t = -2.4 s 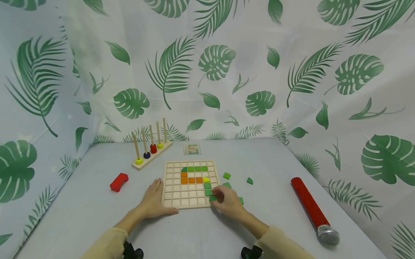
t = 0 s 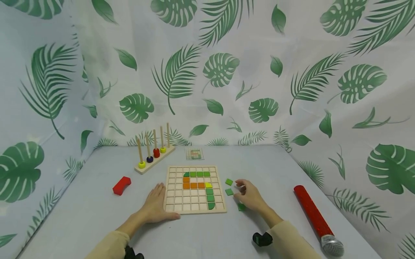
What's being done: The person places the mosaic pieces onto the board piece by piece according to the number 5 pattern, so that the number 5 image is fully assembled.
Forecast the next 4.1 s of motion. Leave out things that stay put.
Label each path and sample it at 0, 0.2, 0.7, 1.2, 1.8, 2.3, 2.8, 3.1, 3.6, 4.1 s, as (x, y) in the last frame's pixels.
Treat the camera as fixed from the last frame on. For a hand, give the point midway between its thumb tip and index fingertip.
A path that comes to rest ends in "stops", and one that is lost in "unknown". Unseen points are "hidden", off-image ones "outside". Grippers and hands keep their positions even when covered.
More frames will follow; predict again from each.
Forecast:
green square tile: (229, 192) (229, 192) (229, 192) (231, 192) (228, 190) (210, 196) (203, 206) stops
right hand: (242, 188) (241, 189) (238, 190) (239, 189) (236, 187) (217, 194) (210, 203) (210, 202) (213, 197) (232, 192)

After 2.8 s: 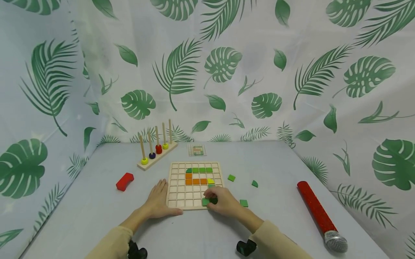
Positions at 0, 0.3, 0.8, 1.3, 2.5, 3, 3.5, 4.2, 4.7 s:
green square tile: (244, 203) (244, 203) (244, 203) hidden (243, 203) (243, 198) (235, 190) (212, 193) (200, 199)
right hand: (212, 200) (212, 199) (215, 194) (234, 189) (251, 201) (251, 195) (242, 187) (220, 190) (207, 197)

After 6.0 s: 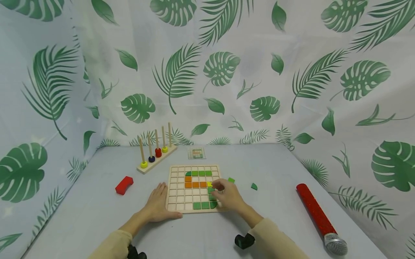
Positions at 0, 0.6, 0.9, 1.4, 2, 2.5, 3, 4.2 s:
dark green quarter-circle tile: (254, 186) (255, 186) (255, 186) (255, 186) (252, 187) (253, 187) (252, 187) (219, 185)
right hand: (219, 188) (241, 183) (251, 182) (259, 185) (257, 186) (256, 186) (256, 186) (226, 182)

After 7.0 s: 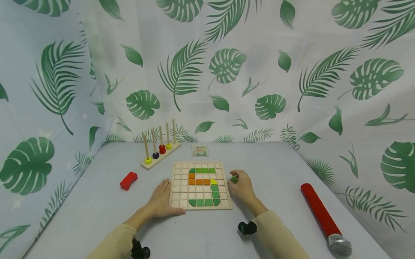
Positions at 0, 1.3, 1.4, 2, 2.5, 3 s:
light green square tile: (234, 179) (230, 178) (227, 177) (209, 181) (199, 188) hidden
right hand: (236, 177) (239, 176) (236, 175) (218, 178) (206, 186) unknown

